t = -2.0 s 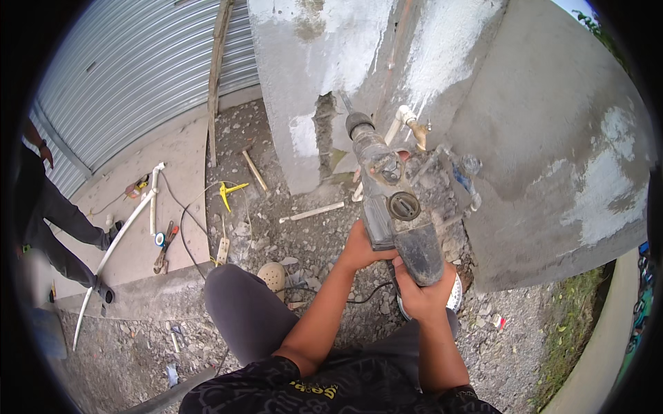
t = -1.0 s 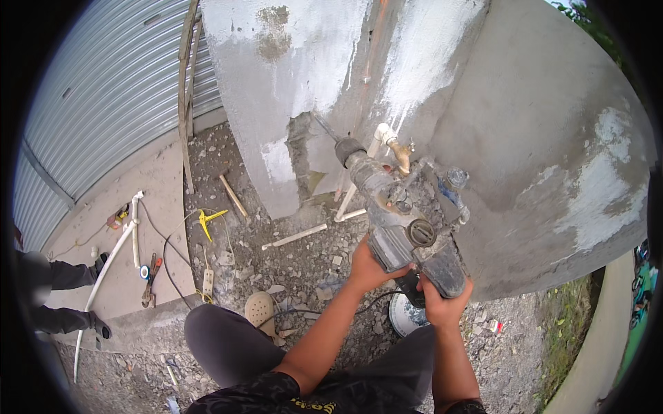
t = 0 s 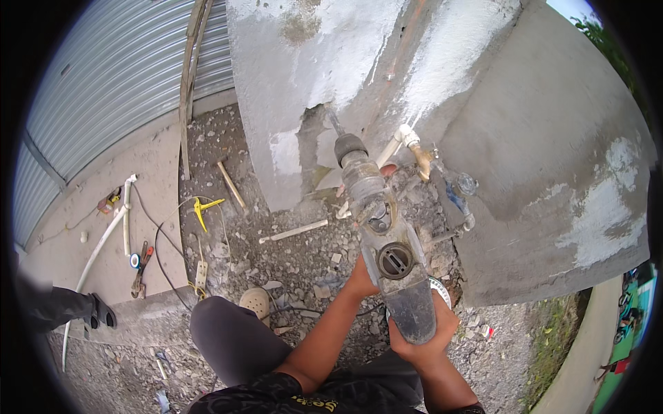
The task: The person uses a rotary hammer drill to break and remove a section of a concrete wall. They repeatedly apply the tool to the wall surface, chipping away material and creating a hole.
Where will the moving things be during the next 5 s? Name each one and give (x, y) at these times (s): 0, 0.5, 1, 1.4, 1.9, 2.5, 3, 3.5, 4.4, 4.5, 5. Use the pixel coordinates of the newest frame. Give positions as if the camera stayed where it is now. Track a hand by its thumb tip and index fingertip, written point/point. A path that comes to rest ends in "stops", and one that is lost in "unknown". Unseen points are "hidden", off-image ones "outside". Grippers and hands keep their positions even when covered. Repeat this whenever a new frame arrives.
gray rotary hammer drill: (387, 240) (386, 237) (384, 230) (383, 225) (391, 224) (387, 223) (396, 216) (405, 211) (360, 229) (375, 229) (372, 246)
left hand: (399, 280)/(393, 245) (400, 273)/(398, 244) (403, 274)/(396, 244) (405, 273)/(396, 240) (402, 277)/(391, 238) (396, 273)/(385, 237) (412, 274)/(394, 234) (412, 275)/(397, 233) (382, 281)/(373, 240) (380, 286)/(372, 243) (386, 281)/(382, 249)
right hand: (395, 318)/(409, 297) (390, 323)/(409, 300) (390, 319)/(410, 296) (395, 315)/(413, 291) (403, 309)/(416, 285) (402, 308)/(417, 284) (413, 297)/(428, 272) (421, 288)/(433, 263) (366, 311)/(378, 291) (381, 313)/(392, 297) (380, 322)/(391, 296)

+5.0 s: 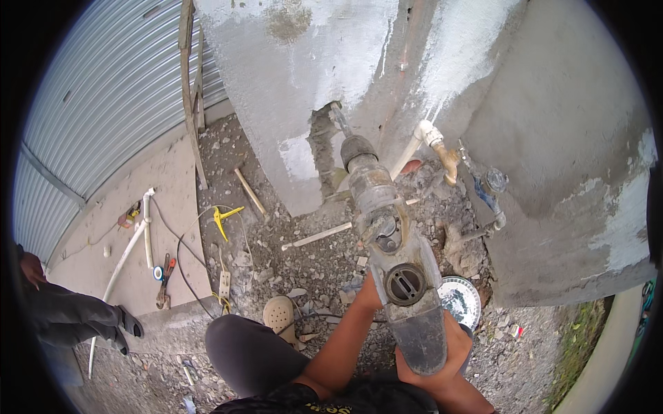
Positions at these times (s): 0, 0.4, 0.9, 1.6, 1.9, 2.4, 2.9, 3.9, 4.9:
gray rotary hammer drill: (396, 259) (418, 230) (426, 210) (420, 196) (433, 199) (434, 229) (386, 222) (424, 265) (373, 260)
left hand: (411, 292)/(407, 256) (427, 282)/(415, 241) (446, 278)/(426, 234) (452, 255)/(427, 214) (470, 259)/(449, 224) (451, 287)/(432, 247) (421, 277)/(409, 238) (429, 313)/(412, 259) (385, 277)/(377, 250)
right hand: (401, 346)/(414, 319) (436, 332)/(446, 307) (454, 311)/(470, 285) (454, 284)/(467, 254) (485, 257)/(486, 242) (459, 326)/(470, 299) (386, 336)/(403, 313) (431, 368)/(438, 354) (393, 338)/(405, 316)

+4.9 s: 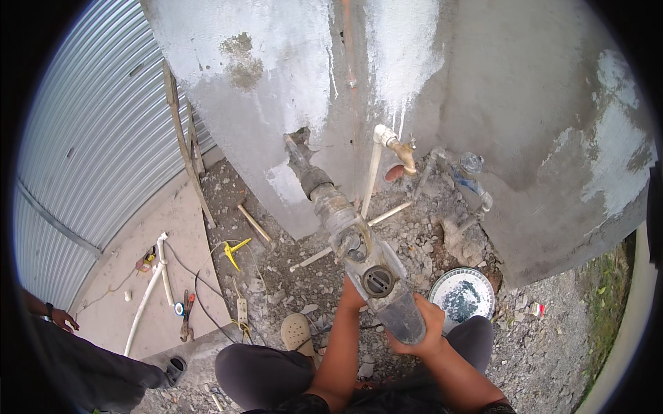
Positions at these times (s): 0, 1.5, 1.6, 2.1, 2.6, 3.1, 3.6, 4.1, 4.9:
gray rotary hammer drill: (365, 261) (357, 266) (354, 265) (352, 248) (357, 236) (354, 235) (340, 234) (322, 239) (340, 233)
right hand: (390, 328)/(397, 304) (375, 349)/(388, 313) (376, 356)/(388, 314) (377, 332)/(388, 303) (385, 324)/(397, 297) (382, 321)/(396, 292) (364, 323)/(375, 290) (331, 345)/(345, 294) (341, 315)/(354, 281)

